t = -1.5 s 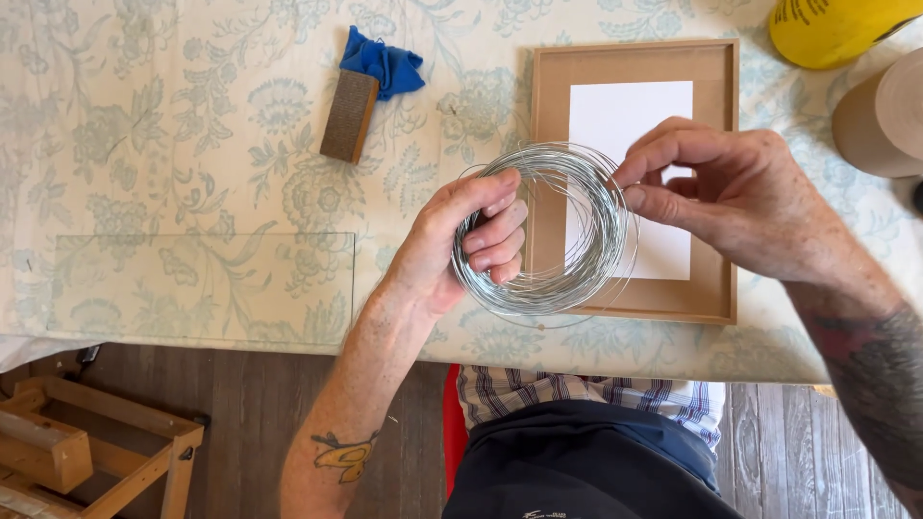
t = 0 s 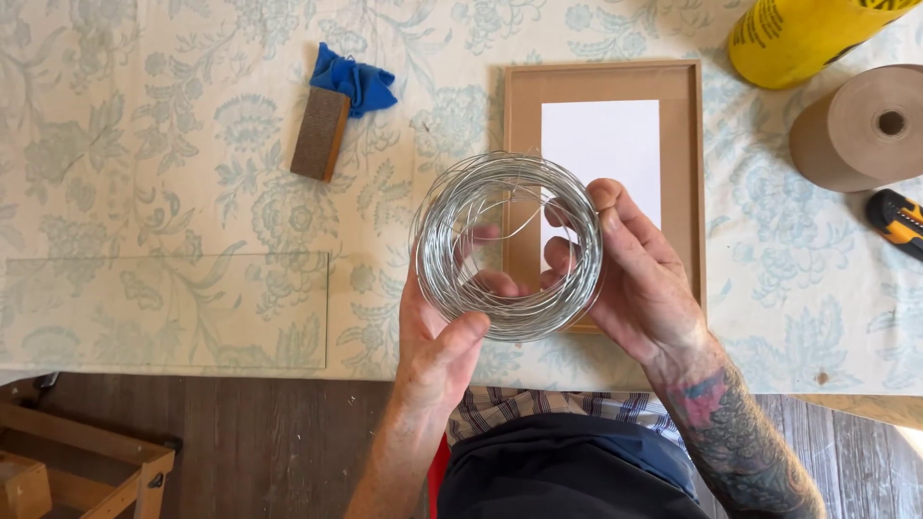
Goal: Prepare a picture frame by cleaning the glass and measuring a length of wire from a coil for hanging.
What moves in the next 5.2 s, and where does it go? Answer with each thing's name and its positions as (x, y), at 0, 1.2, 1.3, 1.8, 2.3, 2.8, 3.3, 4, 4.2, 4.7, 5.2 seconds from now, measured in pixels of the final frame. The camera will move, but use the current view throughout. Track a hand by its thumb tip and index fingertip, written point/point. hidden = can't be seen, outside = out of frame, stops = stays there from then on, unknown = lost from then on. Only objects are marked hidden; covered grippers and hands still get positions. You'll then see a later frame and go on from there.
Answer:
coil of silver wire: (506, 245) (499, 255) (497, 254) (507, 257) (501, 265) (507, 267) (509, 290) (502, 291) (498, 291) (489, 285) (476, 279)
left hand: (486, 315)/(461, 221) (477, 306)/(463, 238) (473, 305)/(457, 232) (493, 332)/(491, 278) (484, 338)/(478, 259) (501, 331)/(501, 307) (495, 372)/(524, 315) (490, 367)/(520, 327) (487, 360)/(509, 329) (476, 341)/(492, 322) (480, 331)/(487, 327)
right hand: (605, 221)/(596, 211) (604, 239)/(597, 234) (601, 245)/(599, 237) (607, 228)/(596, 228) (604, 232)/(598, 231) (610, 233)/(602, 235) (602, 246)/(594, 242) (590, 246)/(578, 243) (580, 241)/(569, 237) (574, 224)/(545, 224) (551, 325)/(557, 318)

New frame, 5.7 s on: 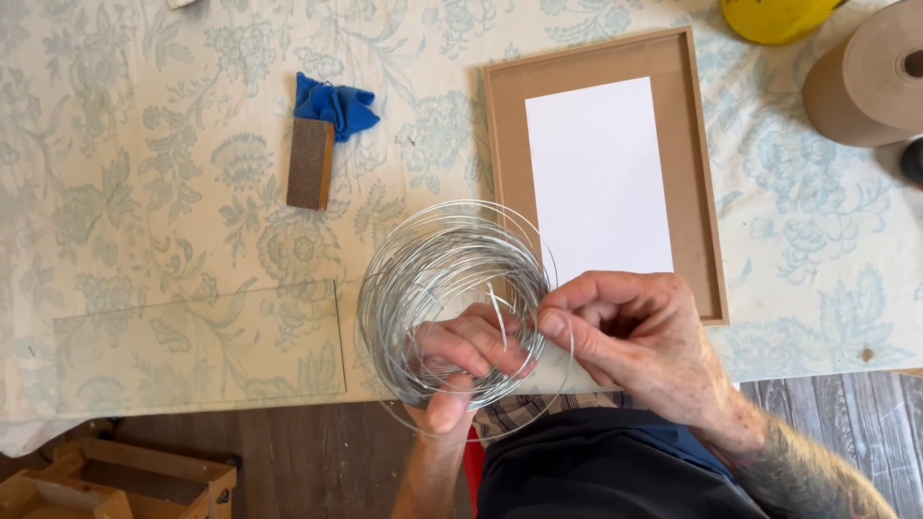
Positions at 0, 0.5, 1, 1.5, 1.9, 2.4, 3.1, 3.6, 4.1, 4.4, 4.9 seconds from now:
coil of silver wire: (453, 311) (452, 303) (465, 284) (480, 293) (477, 294) (480, 288) (472, 368) (461, 353) (437, 355) (452, 359) (462, 367)
left hand: (473, 370)/(478, 374) (422, 366)/(464, 370) (456, 341)/(481, 344) (475, 354)/(494, 355) (470, 349)/(492, 361) (502, 334)/(513, 345) (499, 397)/(491, 424) (471, 390)/(467, 398) (393, 427)/(419, 427) (471, 404)/(467, 411) (483, 400)/(478, 394)
right hand: (546, 320)/(541, 332) (538, 359)/(553, 366) (562, 350)/(569, 337) (566, 372)/(575, 361) (545, 374)/(540, 352) (573, 370)/(575, 362) (460, 333)/(447, 313) (485, 300)/(488, 293) (540, 297)/(517, 280) (472, 307)/(431, 289) (447, 321)/(442, 319)

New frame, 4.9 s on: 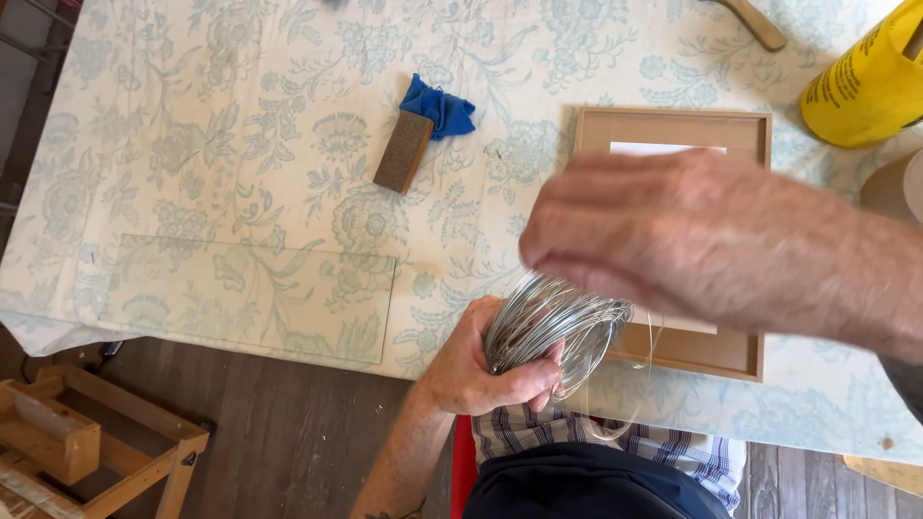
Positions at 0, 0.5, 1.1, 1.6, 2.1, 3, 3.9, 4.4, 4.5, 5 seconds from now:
coil of silver wire: (555, 332) (550, 326) (566, 325) (552, 311) (576, 299) (557, 291) (532, 232) (539, 228) (529, 235) (474, 277)
left hand: (561, 368)/(554, 365) (534, 381)/(538, 381) (513, 351)/(534, 339) (515, 340)/(532, 338) (537, 312)/(521, 330) (513, 294)/(480, 320) (618, 286)/(584, 252) (583, 266)/(585, 253) (573, 270)/(572, 261) (524, 306)/(520, 297)
right hand: (563, 284)/(555, 283) (580, 226)/(555, 213) (549, 242)/(517, 248) (588, 257)/(581, 260) (533, 216)/(550, 226) (513, 215)/(533, 224) (653, 270)/(632, 266) (659, 232)/(647, 205) (613, 239)/(618, 214) (570, 263)/(563, 258)

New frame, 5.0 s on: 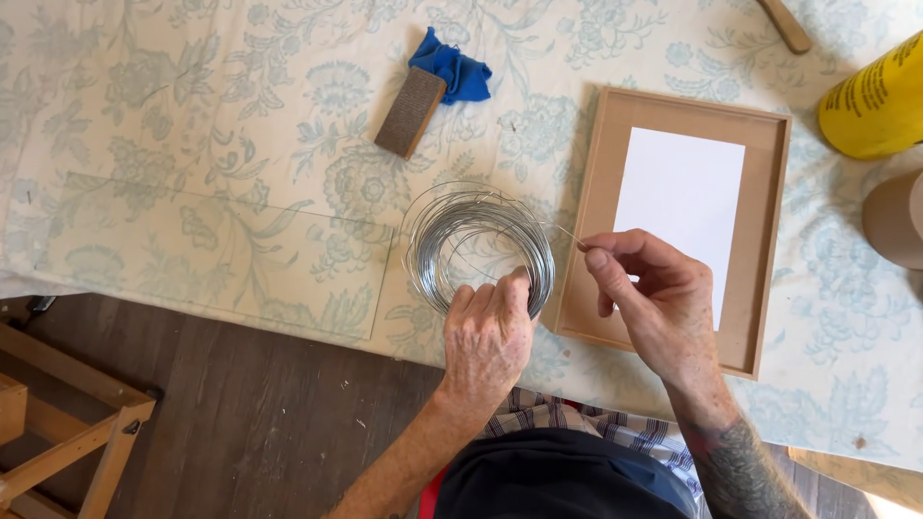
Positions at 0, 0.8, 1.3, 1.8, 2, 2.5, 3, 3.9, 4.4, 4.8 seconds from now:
coil of silver wire: (480, 257) (511, 255) (518, 297) (530, 291) (538, 297) (545, 304) (532, 284) (543, 288) (545, 287) (537, 280)
left hand: (526, 292)/(525, 282) (593, 327)/(546, 286) (508, 306)/(482, 291) (523, 296)/(496, 282) (531, 303)/(497, 293) (541, 300)/(505, 296) (523, 267)/(519, 216) (541, 269)/(546, 216) (541, 267)/(542, 213) (533, 259)/(534, 201)
right hand: (591, 251)/(582, 245) (561, 294)/(587, 267) (584, 309)/(607, 288) (649, 288)/(642, 279) (651, 278)/(652, 276) (625, 268)/(623, 262) (668, 271)/(668, 252) (622, 247)/(620, 230) (641, 235)/(639, 236) (640, 245)/(641, 231)

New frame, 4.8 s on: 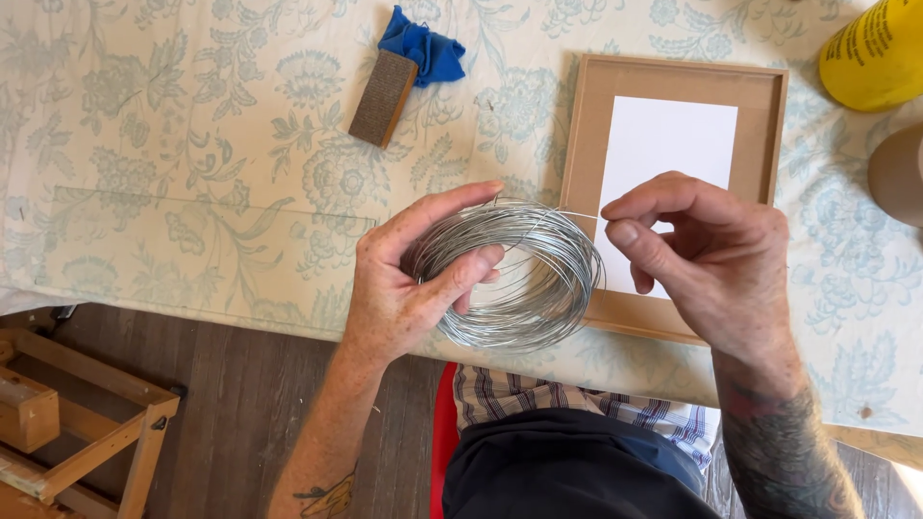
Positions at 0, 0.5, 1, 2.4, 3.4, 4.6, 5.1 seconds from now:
coil of silver wire: (505, 275) (515, 282) (521, 284) (487, 225) (483, 240) (508, 241) (499, 247)
left hand: (497, 255)/(495, 194) (511, 260)/(511, 201) (523, 268)/(520, 205) (498, 188)/(484, 135) (470, 215)/(461, 154) (517, 224)/(489, 158) (496, 235)/(474, 166)
right hand: (612, 231)/(612, 217) (600, 243)/(583, 224) (601, 243)/(598, 232) (522, 169)/(504, 150) (605, 207)/(588, 185) (564, 214)/(541, 153) (622, 201)/(617, 168)

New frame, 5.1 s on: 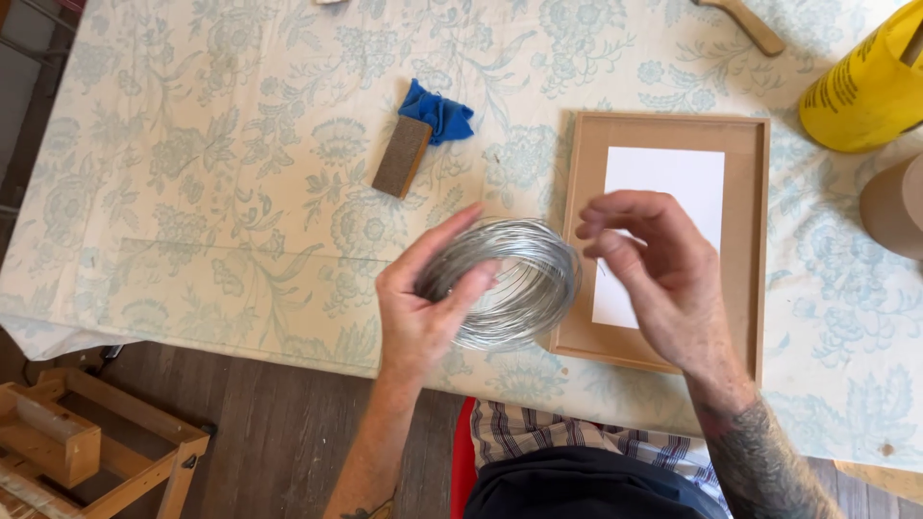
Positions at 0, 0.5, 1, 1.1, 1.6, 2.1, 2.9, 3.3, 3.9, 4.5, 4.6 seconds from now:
coil of silver wire: (498, 281) (482, 306) (461, 310) (458, 310) (455, 309) (454, 309) (465, 308) (464, 298) (459, 308) (456, 335) (454, 334)
left hand: (494, 271)/(474, 212) (460, 290)/(451, 249) (446, 300)/(424, 266) (415, 296)/(408, 267) (421, 303)/(417, 266) (406, 292)/(418, 276) (384, 289)/(391, 270) (397, 294)/(403, 279) (448, 334)/(421, 304) (435, 327)/(445, 282) (438, 325)/(450, 279)
right hand: (602, 239)/(597, 211) (569, 297)/(557, 279) (511, 279)/(502, 270) (512, 280)/(505, 271) (486, 263)/(476, 262) (478, 259)/(468, 261) (470, 282)/(458, 239) (467, 263)/(454, 242) (489, 276)/(484, 250) (506, 286)/(491, 261) (515, 276)/(500, 257)

